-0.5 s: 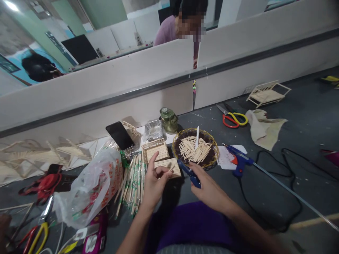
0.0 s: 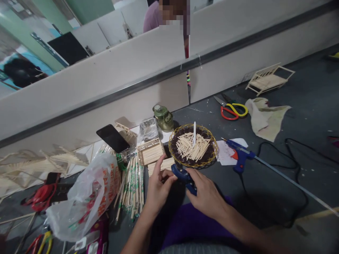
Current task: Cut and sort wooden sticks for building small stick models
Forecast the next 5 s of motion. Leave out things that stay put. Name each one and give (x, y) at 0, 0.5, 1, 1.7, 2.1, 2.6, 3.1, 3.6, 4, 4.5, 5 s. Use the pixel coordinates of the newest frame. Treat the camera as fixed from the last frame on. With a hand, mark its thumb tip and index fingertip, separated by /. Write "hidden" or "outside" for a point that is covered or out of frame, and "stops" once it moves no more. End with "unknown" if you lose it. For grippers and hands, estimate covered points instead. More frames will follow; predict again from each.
blue cutting pliers: (185, 178) (188, 172) (189, 166) (188, 166) (196, 177) (197, 182) (210, 196) stops
small bunch of short wooden sticks: (172, 175) (177, 170) (180, 163) (176, 162) (170, 170) (165, 185) (173, 192) (174, 196) (175, 195) (176, 192) (179, 201)
left hand: (176, 176)/(164, 155) (178, 171)/(171, 151) (181, 164)/(175, 146) (177, 162)/(168, 146) (172, 171)/(162, 153) (167, 183)/(161, 163) (175, 197)/(165, 171) (175, 200)/(163, 174) (175, 202)/(162, 173) (174, 201)/(166, 174) (183, 207)/(170, 175)
right hand: (191, 189)/(183, 172) (193, 184)/(186, 173) (191, 174)/(189, 171) (189, 174)/(188, 172) (197, 180)/(199, 168) (196, 186)/(198, 171) (175, 190)/(170, 186) (173, 193)/(174, 190) (176, 190)/(177, 187) (181, 191)/(183, 182) (177, 203)/(180, 198)

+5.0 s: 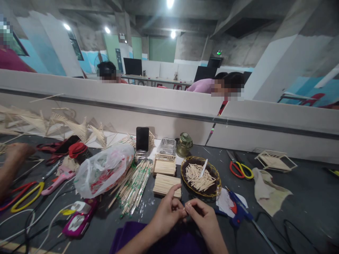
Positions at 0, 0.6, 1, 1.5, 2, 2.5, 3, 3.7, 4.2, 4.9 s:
blue cutting pliers: (219, 213) (219, 213) (219, 213) (200, 212) (201, 215) (201, 206) (196, 207) (206, 206) (200, 215) (212, 218)
small bunch of short wooden sticks: (185, 208) (187, 213) (186, 207) (184, 198) (182, 194) (181, 193) (182, 194) (176, 191) (175, 193) (178, 200)
left hand: (190, 212)/(181, 186) (189, 222)/(180, 185) (189, 210)/(180, 181) (186, 200)/(175, 178) (186, 196)/(176, 178) (185, 196)/(174, 172) (185, 200)/(173, 172) (183, 197)/(175, 179) (178, 190)/(172, 182) (180, 201)/(172, 184)
right hand: (186, 206)/(185, 208) (189, 206)/(187, 213) (188, 204)/(186, 209) (204, 237)/(203, 206) (209, 233)/(206, 209) (208, 224)/(203, 200) (204, 222)/(199, 199) (203, 215)/(201, 201) (198, 224)/(203, 207) (179, 196)/(179, 200)

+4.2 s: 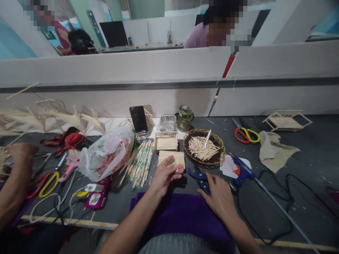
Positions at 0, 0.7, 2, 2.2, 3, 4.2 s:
blue cutting pliers: (203, 181) (213, 183) stops
small bunch of short wooden sticks: (176, 167) (180, 174) (176, 173) (175, 173) (167, 165) (167, 168)
left hand: (179, 165)/(174, 157) (182, 174)/(173, 159) (176, 176)/(166, 160) (173, 175)/(164, 159) (164, 168)/(154, 153) (167, 166)/(161, 158)
right hand: (202, 187)/(206, 174) (180, 170)/(181, 173) (175, 169)/(177, 173) (175, 168)/(178, 173) (172, 158)/(171, 159) (166, 164)/(168, 166)

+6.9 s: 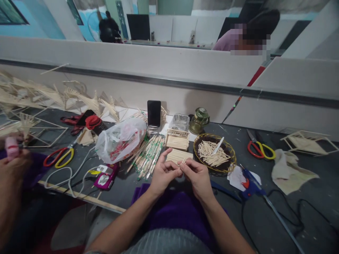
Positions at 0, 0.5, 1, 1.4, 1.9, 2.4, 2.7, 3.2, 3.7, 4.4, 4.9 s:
small bunch of short wooden sticks: (180, 165) (182, 166) (184, 165) (184, 167) (184, 166) (183, 158) (182, 158) (185, 168) (192, 176) (196, 172) (198, 173)
left hand: (183, 171)/(171, 149) (184, 171)/(173, 149) (187, 173)/(176, 148) (188, 174)/(178, 154) (189, 171)/(178, 152) (173, 160)/(164, 149) (171, 161)/(163, 151) (187, 174)/(178, 156) (194, 179)/(181, 152) (196, 175)/(185, 153) (198, 179)/(186, 151)
right hand: (181, 165)/(181, 170) (183, 168)/(181, 171) (185, 167)/(184, 173) (185, 169)/(185, 173) (186, 167)/(185, 171) (185, 156)/(183, 155) (183, 156)/(180, 156) (184, 170)/(182, 171) (194, 170)/(190, 173) (197, 172)/(195, 174) (200, 170)/(198, 176)

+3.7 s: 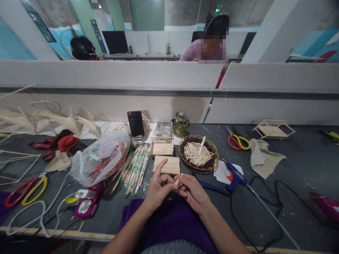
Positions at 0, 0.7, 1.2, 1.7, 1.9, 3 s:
blue cutting pliers: (208, 186) (208, 186) (208, 186) (208, 186) (198, 186) (199, 186)
small bunch of short wooden sticks: (177, 182) (181, 177) (182, 177) (182, 177) (180, 177) (175, 177)
left hand: (178, 185)/(165, 159) (180, 180)/(170, 159) (182, 184)/(169, 158) (182, 181)/(171, 159) (180, 180)/(169, 159) (176, 180)/(179, 180)
right hand: (178, 176)/(175, 179) (182, 177)/(181, 179) (183, 175)/(183, 181) (184, 180)/(182, 178) (192, 190)/(193, 175) (198, 196)/(195, 174)

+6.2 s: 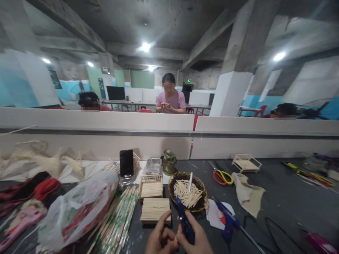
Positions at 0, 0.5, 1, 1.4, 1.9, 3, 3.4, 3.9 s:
small bunch of short wooden sticks: (176, 239) (174, 233) (172, 226) (171, 221) (175, 215) (173, 215) (174, 219) (182, 215)
left hand: (176, 242)/(170, 212) (179, 244)/(170, 213) (181, 241)/(171, 210) (176, 218)/(159, 192) (178, 217)/(163, 191) (173, 219)/(160, 194) (175, 223)/(169, 197) (182, 216)/(177, 191)

